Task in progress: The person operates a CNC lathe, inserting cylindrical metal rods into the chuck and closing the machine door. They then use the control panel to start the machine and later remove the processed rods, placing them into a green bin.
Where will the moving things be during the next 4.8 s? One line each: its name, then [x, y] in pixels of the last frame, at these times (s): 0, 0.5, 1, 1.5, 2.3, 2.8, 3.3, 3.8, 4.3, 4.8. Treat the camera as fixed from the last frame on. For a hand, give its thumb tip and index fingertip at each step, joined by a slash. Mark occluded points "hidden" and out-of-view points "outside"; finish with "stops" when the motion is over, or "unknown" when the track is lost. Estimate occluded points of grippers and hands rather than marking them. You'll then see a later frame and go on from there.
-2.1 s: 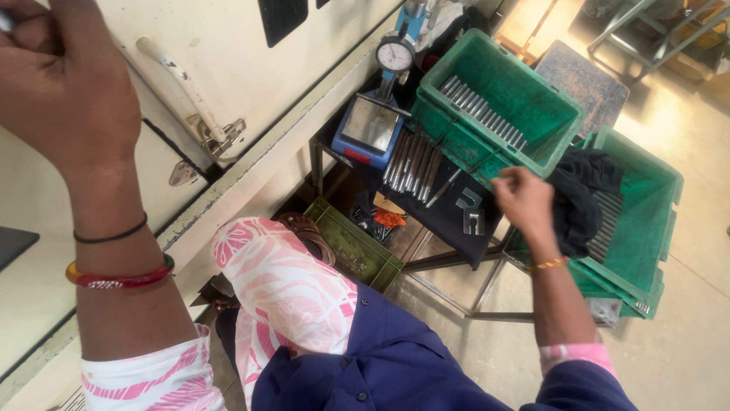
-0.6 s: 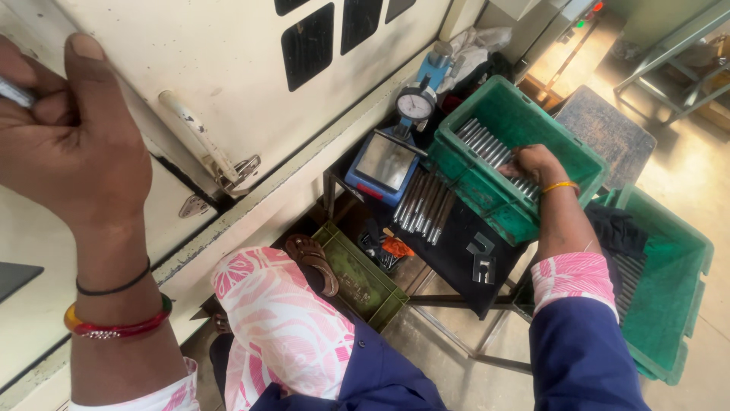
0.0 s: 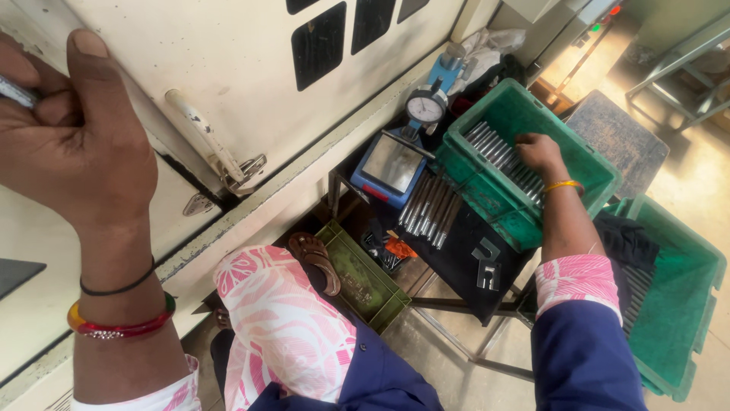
black cloth: [625, 242] [625, 242] [625, 242] [617, 280] [652, 230] [663, 207] [657, 258] [597, 229] stops
left hand: [88, 80]/[76, 112] [90, 46]/[68, 76] [106, 50]/[73, 55] [110, 41]/[80, 52] [103, 51]/[87, 64] [106, 47]/[91, 67] [106, 56]/[89, 71] [102, 58]/[87, 77] [101, 55]/[94, 99] [106, 50]/[104, 99]
right hand: [516, 143]/[512, 133] [482, 109]/[491, 124] [578, 215]/[626, 218] [646, 251]/[650, 266] outside/[719, 186] outside [715, 216]/outside [579, 225]/[611, 198] [482, 265]/[508, 253] [498, 244]/[515, 265]

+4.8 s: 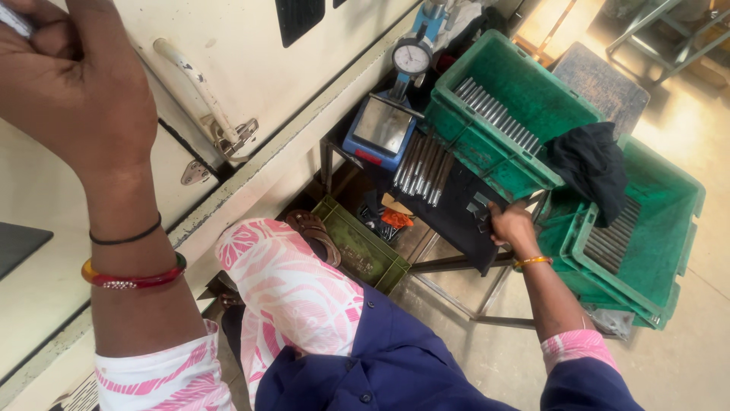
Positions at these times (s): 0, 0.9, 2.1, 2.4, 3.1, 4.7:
silver U-shaped snap gauge: [486, 225] [481, 205] [473, 217] [473, 220] hidden hidden
dull unmachined metal rod: hidden hidden hidden hidden [449, 169] outside
left hand: [82, 4]/[86, 58] outside/[73, 14] outside outside outside outside
right hand: [491, 201]/[509, 220] [474, 214]/[489, 192] [468, 233]/[476, 200] [454, 206]/[473, 184] [437, 166]/[447, 169] outside

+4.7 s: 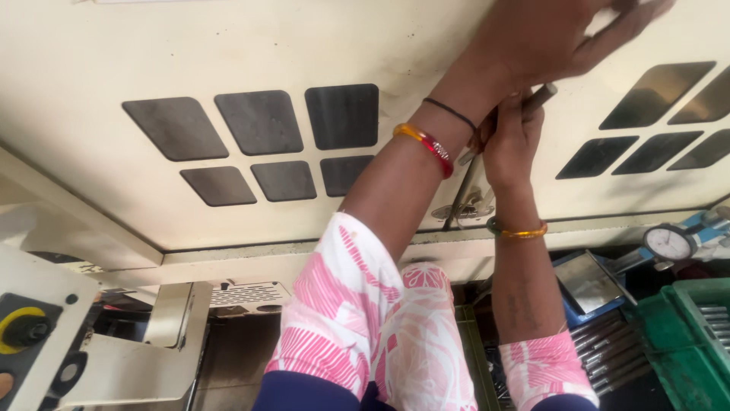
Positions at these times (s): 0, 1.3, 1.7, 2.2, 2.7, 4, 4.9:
dull unmachined metal rod: [513, 119] [517, 138] stops
left hand: [657, 20]/[605, 24] [638, 24]/[593, 54] [640, 34]/[589, 61] [643, 26]/[595, 57] stops
right hand: [515, 86]/[491, 112] [510, 115]/[499, 103] [513, 118]/[498, 112] [515, 117]/[502, 107] stops

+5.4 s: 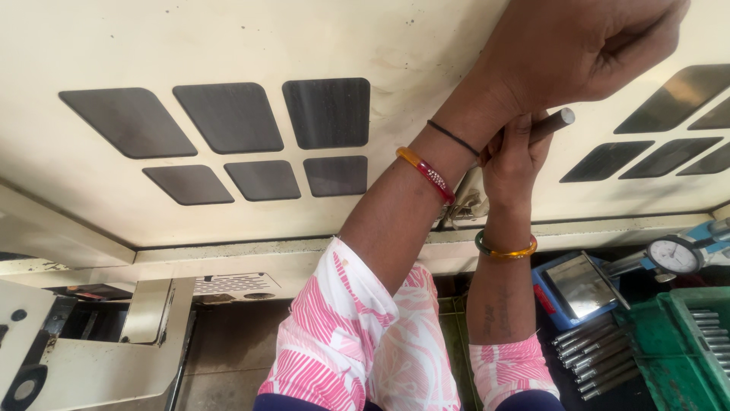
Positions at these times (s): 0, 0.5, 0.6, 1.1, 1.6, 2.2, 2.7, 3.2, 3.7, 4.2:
cream sliding machine door: [274, 110] [277, 109] [277, 108] [164, 110] [37, 126] outside outside stops
dull unmachined metal rod: [526, 137] [528, 136] [528, 135] [447, 142] [356, 131] [285, 102] [280, 93] [292, 89] [258, 73] [259, 71]
shiny machined metal rod: hidden hidden hidden hidden hidden [259, 72] [271, 76] [270, 69] [252, 112] [269, 130]
left hand: [686, 11]/[620, 48] [692, 16]/[620, 46] [694, 20]/[612, 43] [526, 12]/[465, 41] outside/[179, 52] outside outside outside outside outside
right hand: [525, 107]/[506, 105] [528, 109]/[509, 115] [526, 108]/[510, 109] [463, 101]/[441, 100] [347, 120]/[360, 105] [273, 62]/[308, 69] [278, 50]/[301, 54] [288, 51]/[305, 38] [247, 55]/[277, 46] [253, 91]/[275, 59]

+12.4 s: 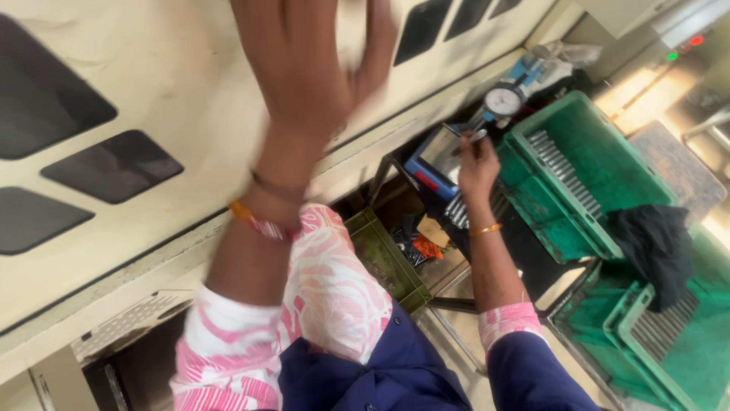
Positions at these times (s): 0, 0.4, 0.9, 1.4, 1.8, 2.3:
dark U-shaped snap gauge: hidden [514, 265] [514, 265] [517, 265] [472, 244] [429, 232]
silver U-shaped snap gauge: hidden [515, 277] [511, 271] [510, 272] [458, 249] [397, 223]
shiny machined metal rod: [470, 137] [413, 229] [385, 214] [383, 213] [386, 218] [356, 210]
left hand: [362, 14]/[334, 6] [409, 229]/[410, 221] [395, 222]/[391, 217] [395, 221]/[390, 218] [398, 218]/[398, 225] [386, 215]/[367, 214]
right hand: [462, 138]/[463, 134] [409, 225]/[413, 215] [501, 277]/[525, 250] [501, 278]/[529, 259] [455, 252]/[468, 235] [427, 216]/[433, 212]

